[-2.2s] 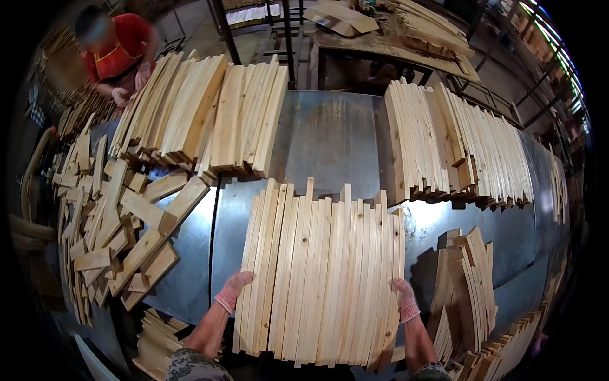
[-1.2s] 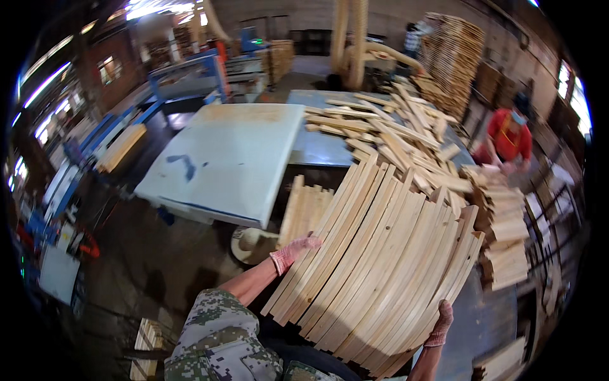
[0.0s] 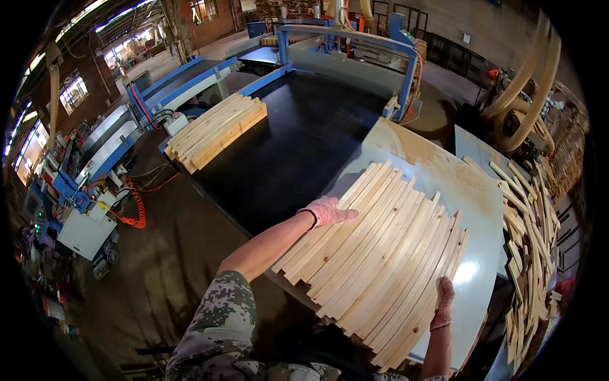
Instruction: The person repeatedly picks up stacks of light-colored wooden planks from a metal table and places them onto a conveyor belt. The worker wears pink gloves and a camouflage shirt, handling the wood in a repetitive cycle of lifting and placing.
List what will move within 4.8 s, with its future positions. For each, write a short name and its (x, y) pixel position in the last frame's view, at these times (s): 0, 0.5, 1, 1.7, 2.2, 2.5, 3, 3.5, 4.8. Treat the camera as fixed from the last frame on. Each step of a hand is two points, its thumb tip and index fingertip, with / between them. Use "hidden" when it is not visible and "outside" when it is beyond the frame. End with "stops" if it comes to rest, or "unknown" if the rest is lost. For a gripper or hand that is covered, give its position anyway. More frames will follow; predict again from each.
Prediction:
wide bundle of pale wooden planks: (376, 262) (297, 187) (273, 167) (267, 161) stops
left hand: (355, 216)/(333, 199) (273, 154)/(258, 137) (249, 141)/(238, 127) (353, 273)/(369, 273) outside outside outside outside outside
right hand: (444, 279)/(444, 283) (356, 194)/(354, 195) (314, 174)/(321, 184) (311, 336)/(313, 326) outside outside unknown

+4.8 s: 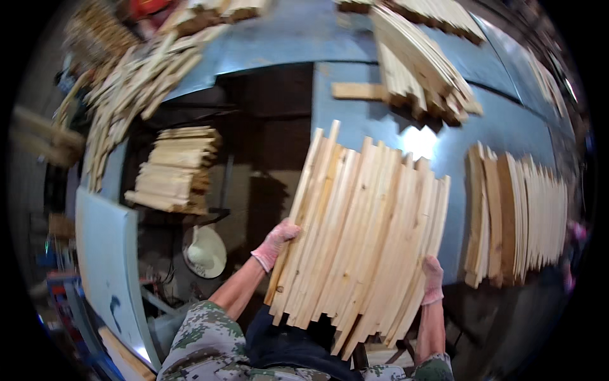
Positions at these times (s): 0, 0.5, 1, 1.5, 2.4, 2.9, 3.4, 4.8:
bundle of uneven pale wooden planks: (360, 238) (163, 247) (124, 302) (107, 294) (101, 294) stops
left hand: (299, 229)/(308, 225) (133, 280)/(141, 263) (118, 328)/(122, 320) (113, 313)/(115, 320) (114, 338)/(110, 340) (122, 356)/(113, 356) outside (113, 333)/(110, 326)
right hand: (432, 258)/(422, 253) (254, 212)/(248, 210) (125, 244)/(126, 245) (96, 246)/(104, 248) (91, 246)/(87, 229) (99, 335)/(94, 322) (114, 332)/(120, 329) (119, 318)/(119, 303)

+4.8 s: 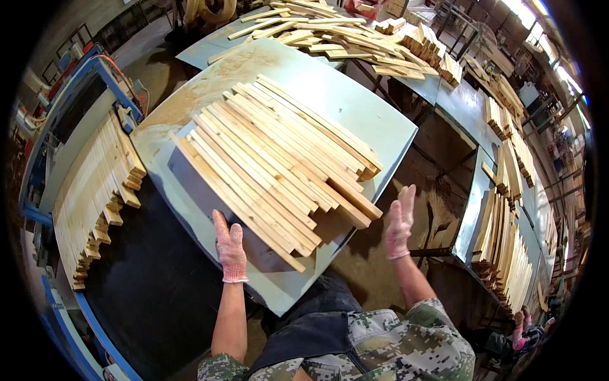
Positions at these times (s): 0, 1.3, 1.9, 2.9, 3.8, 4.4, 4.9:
bundle of uneven pale wooden planks: (281, 167) (254, 166) (230, 222) (126, 319) (133, 352) stops
left hand: (237, 225)/(215, 211) (258, 191)/(232, 189) (207, 254)/(186, 240) (117, 332)/(108, 334) outside/(324, 379) outside outside
right hand: (396, 202)/(412, 186) (302, 111)/(300, 122) (283, 157)/(299, 166) (133, 289)/(144, 287) outside outside outside

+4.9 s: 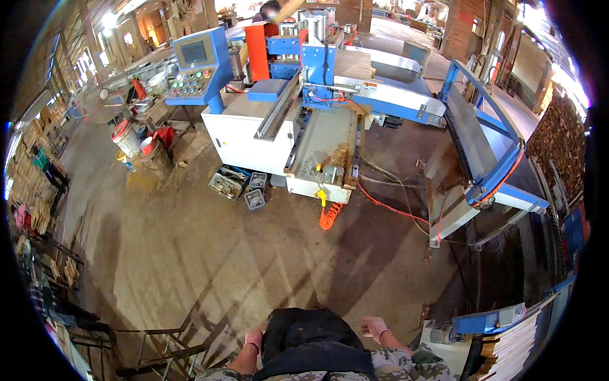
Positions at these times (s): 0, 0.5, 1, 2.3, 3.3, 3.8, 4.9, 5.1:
left hand: (261, 334)/(260, 330) (248, 316)/(249, 315) (219, 301)/(219, 300) (196, 302)/(199, 305) (151, 245)/(152, 245) (156, 214)/(154, 218) (266, 271)/(257, 272) (316, 296)/(305, 295)
right hand: (363, 318)/(361, 322) (348, 311)/(344, 313) (307, 313)/(307, 316) (258, 275)/(262, 282) (199, 229)/(202, 229) (190, 271)/(189, 274) (225, 345)/(224, 342) (248, 367)/(246, 363)

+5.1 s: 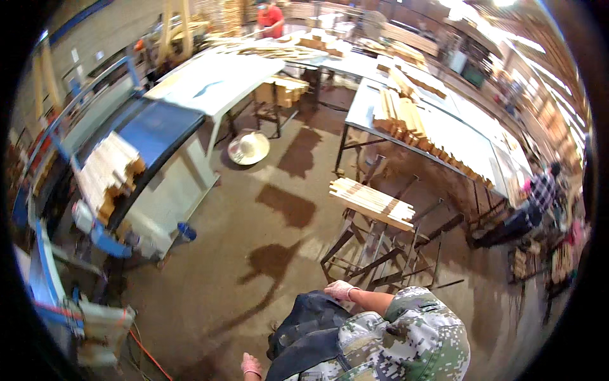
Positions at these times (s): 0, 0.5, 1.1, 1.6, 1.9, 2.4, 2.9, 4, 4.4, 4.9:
small bundle of pale wooden planks: hidden (340, 48) (340, 48) (340, 48) (340, 48) (340, 48) (340, 48) (346, 48) (347, 50) (352, 60)
left hand: (244, 349)/(254, 353) (227, 258)/(224, 268) (248, 179)/(250, 183) (291, 113)/(291, 119) (301, 101)/(299, 107) (325, 68)/(324, 71) (329, 58)/(322, 58) (340, 56)/(335, 57) (343, 53)/(338, 55) (345, 66)/(337, 66)
right hand: (325, 292)/(326, 294) (292, 212)/(292, 217) (322, 162)/(322, 165) (339, 119)/(340, 119) (347, 95)/(346, 98) (348, 77)/(347, 78) (347, 64)/(349, 69) (351, 56)/(353, 59) (353, 55)/(356, 59) (358, 69)/(360, 73)

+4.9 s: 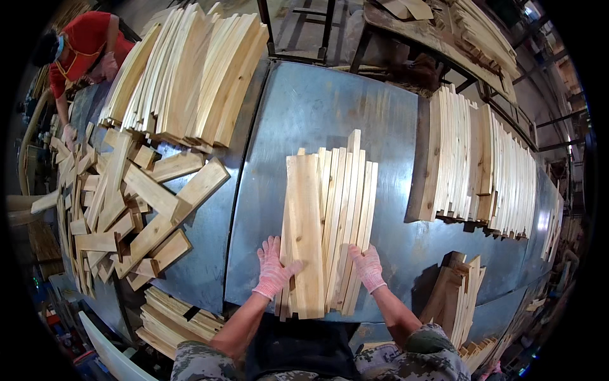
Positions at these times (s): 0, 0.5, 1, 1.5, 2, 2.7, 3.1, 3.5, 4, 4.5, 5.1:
small bundle of pale wooden planks: (328, 229) (287, 280) outside outside outside outside outside outside hidden hidden hidden
left hand: (300, 264)/(273, 238) (282, 307)/(262, 278) outside outside outside outside outside outside outside outside outside
right hand: (351, 249)/(357, 244) (327, 276)/(339, 266) outside/(183, 378) outside outside outside outside outside outside outside outside

